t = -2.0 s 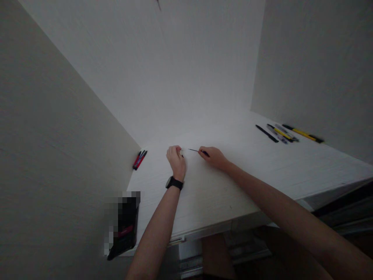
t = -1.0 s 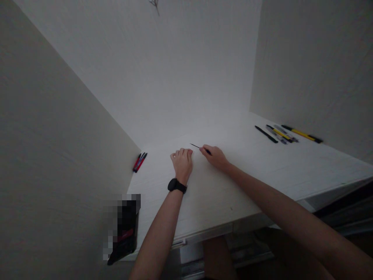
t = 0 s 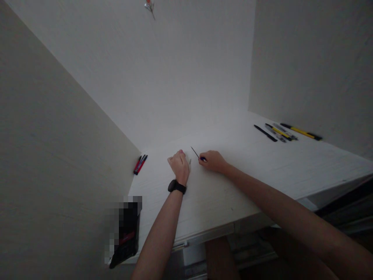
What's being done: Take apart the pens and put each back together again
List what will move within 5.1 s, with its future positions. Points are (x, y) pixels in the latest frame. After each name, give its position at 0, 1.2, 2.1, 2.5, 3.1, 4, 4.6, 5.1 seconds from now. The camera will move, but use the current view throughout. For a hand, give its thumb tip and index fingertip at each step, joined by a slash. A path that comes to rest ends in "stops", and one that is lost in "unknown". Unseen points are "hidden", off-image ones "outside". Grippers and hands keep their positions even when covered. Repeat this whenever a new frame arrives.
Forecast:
blue pen barrel: (201, 159) (195, 153) (189, 155) (189, 154) (191, 154) (209, 151) (209, 151) (207, 148)
black pen clicker cap: (205, 159) (204, 154) (197, 157) (205, 149) hidden hidden hidden hidden
left hand: (182, 151)/(187, 158) (189, 152)/(190, 152) (181, 152)/(183, 155) (180, 151)/(182, 156) (182, 150)/(185, 155) (193, 153)/(193, 150) (188, 153)/(191, 152) (189, 155)/(193, 155)
right hand: (199, 159)/(201, 162) (197, 154)/(197, 153) (197, 157)/(196, 156) (211, 150)/(208, 149) (209, 146)/(210, 146) (211, 143)/(210, 146) (212, 142)/(209, 145) (209, 147)/(210, 147)

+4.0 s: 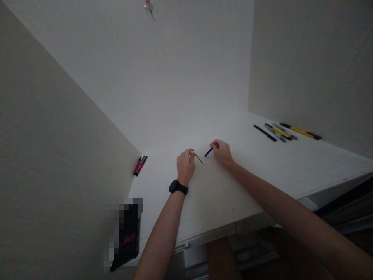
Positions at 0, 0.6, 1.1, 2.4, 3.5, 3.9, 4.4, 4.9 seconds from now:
left hand: (193, 153)/(194, 150) (188, 153)/(192, 152) (190, 155)/(193, 155) (165, 157)/(164, 165) (178, 151)/(178, 158) (201, 160)/(202, 157) (197, 161)/(199, 163) (196, 158)/(197, 158)
right hand: (211, 143)/(210, 146) (212, 142)/(209, 145) (210, 147)/(210, 147) (226, 137)/(226, 140) (214, 141)/(215, 145) (202, 158)/(205, 158) (205, 151)/(204, 153) (205, 150)/(203, 152)

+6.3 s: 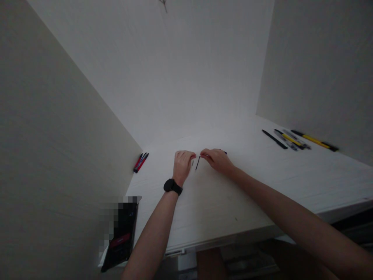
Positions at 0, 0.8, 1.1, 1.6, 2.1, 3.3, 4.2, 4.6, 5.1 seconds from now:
blue pen barrel: hidden hidden hidden hidden (207, 156) (199, 155) (199, 155) (192, 155) (191, 153)
black pen clicker cap: (225, 152) (225, 152) (225, 152) (225, 152) (225, 152) (225, 152) (225, 152) (218, 151) (211, 149)
left hand: (195, 156)/(196, 157) (194, 156)/(195, 158) (193, 154)/(194, 156) (192, 152)/(192, 152) (188, 152)/(188, 151) (192, 153)/(193, 150) (198, 155)/(199, 157) (191, 152)/(191, 158) (189, 151)/(190, 155)
right hand: (201, 155)/(200, 155) (200, 156)/(199, 156) (199, 156)/(199, 156) (203, 151)/(203, 152) (211, 155)/(210, 156) (201, 158)/(199, 158) (200, 156)/(201, 156) (219, 148)/(219, 149) (215, 152)/(212, 152)

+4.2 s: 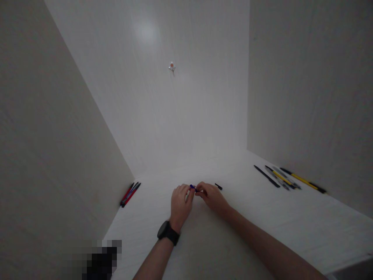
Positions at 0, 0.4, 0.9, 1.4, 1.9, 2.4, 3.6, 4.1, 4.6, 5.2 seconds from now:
blue pen barrel: (194, 189) (187, 188) (186, 187) (186, 188) (187, 188) (196, 182) (201, 178) (196, 189) (195, 188) (202, 178)
thin ink refill: (192, 199) (192, 199) (192, 199) (192, 199) (192, 199) (192, 199) (173, 185) (178, 184) (186, 186) (197, 166)
black pen clicker cap: (219, 187) (213, 185) (206, 183) (195, 194) (198, 195) (202, 190) hidden (206, 190) (205, 191) (206, 187)
left hand: (194, 189)/(195, 192) (187, 186)/(186, 193) (184, 185)/(185, 189) (185, 186)/(186, 187) (185, 185)/(188, 189) (191, 188)/(191, 188) (172, 182)/(171, 182) (175, 181)/(174, 183) (185, 183)/(185, 183) (191, 187)/(192, 185)
right hand: (196, 191)/(196, 191) (215, 182)/(214, 183) (210, 187)/(208, 186) (195, 198)/(196, 195) (195, 197)/(196, 194) (198, 189)/(199, 189) (205, 181)/(206, 185) (200, 189)/(200, 192) (199, 190)/(200, 194) (202, 180)/(201, 183)

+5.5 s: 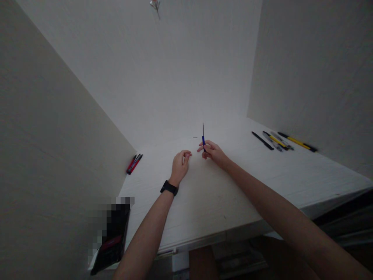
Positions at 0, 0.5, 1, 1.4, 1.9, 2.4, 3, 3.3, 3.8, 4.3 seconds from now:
blue pen barrel: (203, 142) (194, 153) (192, 155) (194, 154) (195, 155) (203, 143) (207, 140) (202, 144) (200, 149) (198, 152)
thin ink refill: (203, 130) (185, 150) (182, 153) (183, 153) (185, 153) (197, 135) (202, 132) (195, 138) (192, 147) (190, 152)
small metal spring: (195, 137) (195, 137) (195, 137) (195, 137) (195, 137) (195, 137) (189, 144) (186, 147) (181, 153) (182, 153)
left hand: (189, 154)/(191, 153) (183, 150)/(184, 148) (182, 150)/(188, 156) (185, 151)/(192, 155) (194, 156)/(194, 149) (186, 147)/(188, 146) (198, 135)/(199, 136) (177, 148)/(181, 148) (177, 153)/(177, 155) (177, 152)/(180, 151)
right hand: (203, 145)/(200, 146) (197, 156)/(194, 157) (196, 157)/(194, 159) (197, 154)/(194, 155) (196, 155)/(195, 158) (203, 144)/(202, 147) (207, 142)/(205, 145) (204, 144)/(203, 149) (199, 147)/(206, 154) (197, 151)/(205, 157)

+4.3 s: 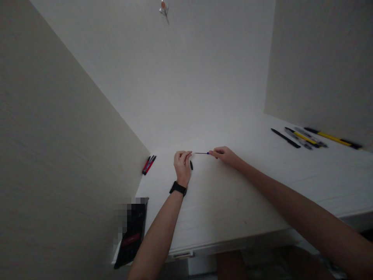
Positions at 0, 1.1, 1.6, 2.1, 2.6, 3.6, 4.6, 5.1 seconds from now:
black pen grip tip: (191, 165) (191, 165) (190, 161) (189, 157) (188, 154) (193, 155) stops
left hand: (189, 153)/(191, 153) (185, 153)/(189, 155) (192, 155)/(195, 158) (194, 155)/(188, 152) (190, 154)/(192, 155) (194, 155)/(192, 155) (197, 154)/(196, 153) (192, 151)/(196, 153)
right hand: (208, 152)/(218, 158) (207, 152)/(217, 159) (207, 155)/(213, 161) (211, 152)/(207, 155) (211, 151)/(208, 155) (208, 156)/(208, 158) (205, 157)/(208, 159) (204, 160)/(207, 159)

